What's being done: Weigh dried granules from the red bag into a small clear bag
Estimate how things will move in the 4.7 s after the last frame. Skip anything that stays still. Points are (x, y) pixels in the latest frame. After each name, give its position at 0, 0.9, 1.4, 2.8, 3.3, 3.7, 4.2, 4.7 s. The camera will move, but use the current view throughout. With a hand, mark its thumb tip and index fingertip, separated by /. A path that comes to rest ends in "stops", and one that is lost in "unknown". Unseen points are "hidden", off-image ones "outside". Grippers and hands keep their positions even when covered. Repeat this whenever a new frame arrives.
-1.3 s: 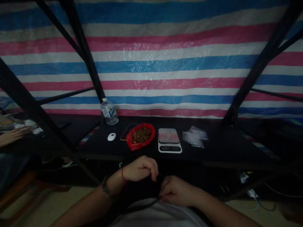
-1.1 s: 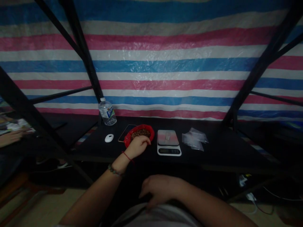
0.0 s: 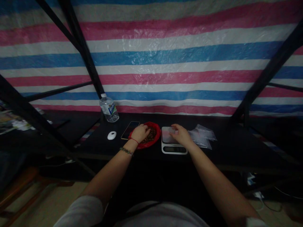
small clear plastic cup: (172, 132) (175, 131) (182, 132) (174, 133) stops
left hand: (150, 129)/(148, 131) (147, 125)/(146, 128) (145, 129)/(143, 131) (144, 127)/(141, 129) stops
right hand: (170, 133)/(170, 126) (174, 133)/(175, 126) (179, 133)/(180, 129) (180, 142)/(187, 147) (178, 144)/(184, 127) (185, 141)/(186, 131) (192, 139)/(189, 135) (172, 134)/(173, 126)

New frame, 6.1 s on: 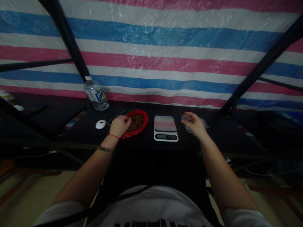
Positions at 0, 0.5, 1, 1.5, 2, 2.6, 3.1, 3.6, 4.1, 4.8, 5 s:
small clear plastic cup: (186, 119) (188, 124) (188, 124) (188, 124) (184, 125) (153, 131) (155, 133) (156, 131) stops
left hand: (131, 119)/(129, 122) (130, 119)/(128, 122) (130, 119)/(128, 122) (131, 119)/(129, 122) (131, 118)/(130, 121) (141, 115)/(141, 118) (145, 116)/(146, 120) (147, 114)/(148, 118) (147, 114)/(149, 118) (148, 116)/(152, 120) (150, 117)/(153, 119)
right hand: (183, 122)/(184, 114) (174, 136)/(179, 138) (175, 137)/(178, 139) (174, 137)/(180, 140) (179, 130)/(179, 127) (149, 137)/(150, 124) (150, 138)/(152, 129) (152, 135)/(154, 129) (152, 136)/(153, 129) (152, 136)/(155, 130) (152, 135)/(156, 129)

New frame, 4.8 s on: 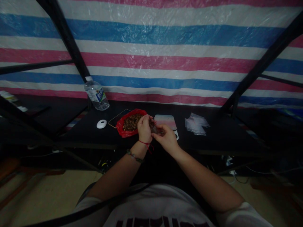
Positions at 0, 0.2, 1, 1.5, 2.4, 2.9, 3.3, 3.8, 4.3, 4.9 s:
small clear plastic cup: (156, 129) (156, 129) (158, 128) (160, 127) (170, 121) (169, 120) (168, 119) (164, 123) stops
left hand: (148, 115)/(152, 119) (150, 116)/(152, 118) (149, 113)/(154, 119) (153, 115)/(156, 115) (171, 115)/(170, 120) (173, 121)/(175, 119) (172, 121)/(173, 115) (165, 107)/(166, 108) (155, 118)/(160, 121) (161, 125)/(159, 125)
right hand: (152, 134)/(155, 129) (152, 133)/(156, 128) (154, 132)/(156, 126) (154, 131)/(156, 126) (167, 125)/(167, 121) (180, 119)/(180, 117) (180, 120)/(180, 117) (180, 120)/(178, 117) (176, 121)/(176, 118) (177, 121)/(178, 118)

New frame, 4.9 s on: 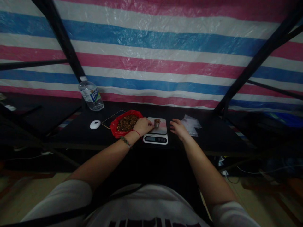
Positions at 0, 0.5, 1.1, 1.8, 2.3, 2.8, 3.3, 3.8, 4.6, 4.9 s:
left hand: (155, 126)/(153, 127) (158, 126)/(159, 125) (147, 139)/(148, 139) (146, 142)/(148, 142) (129, 126)/(130, 121) (127, 124)/(128, 123) (127, 120)/(129, 121) (131, 120)/(133, 120) (163, 122)/(165, 121) (160, 123)/(162, 122)
right hand: (171, 122)/(172, 120) (160, 123)/(157, 124) (161, 119)/(161, 120) (158, 120)/(157, 121) (168, 115)/(165, 115) (173, 118)/(170, 119) (174, 118)/(171, 119) (173, 119)/(170, 119) (164, 121)/(162, 123) (162, 121)/(160, 123)

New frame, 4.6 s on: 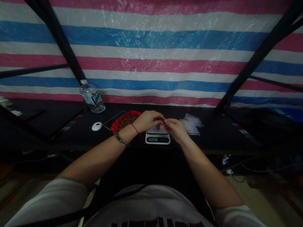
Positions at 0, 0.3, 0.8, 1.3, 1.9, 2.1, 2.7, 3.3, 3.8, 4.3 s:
left hand: (163, 122)/(165, 121) (160, 122)/(162, 122) (140, 124)/(140, 122) (138, 127)/(139, 125) (139, 128)/(140, 126) (144, 130)/(144, 129) (142, 130)/(146, 128) (142, 130)/(145, 129) (149, 127)/(149, 118) (137, 124)/(136, 120)
right hand: (164, 121)/(162, 123) (162, 121)/(161, 123) (163, 123)/(161, 123) (162, 122)/(161, 123) (162, 123)/(160, 121) (153, 127)/(152, 125) (162, 117)/(162, 117) (163, 118)/(162, 120) (148, 129)/(143, 127) (162, 116)/(161, 114)

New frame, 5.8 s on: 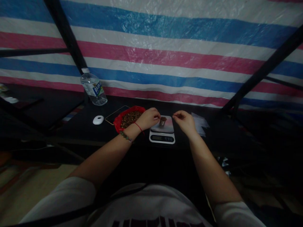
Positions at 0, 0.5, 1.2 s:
left hand: (159, 119)/(160, 120) (162, 121)/(165, 120) (165, 127)/(167, 124)
right hand: (173, 117)/(174, 116) (178, 117)/(178, 117) (165, 125)/(165, 124)

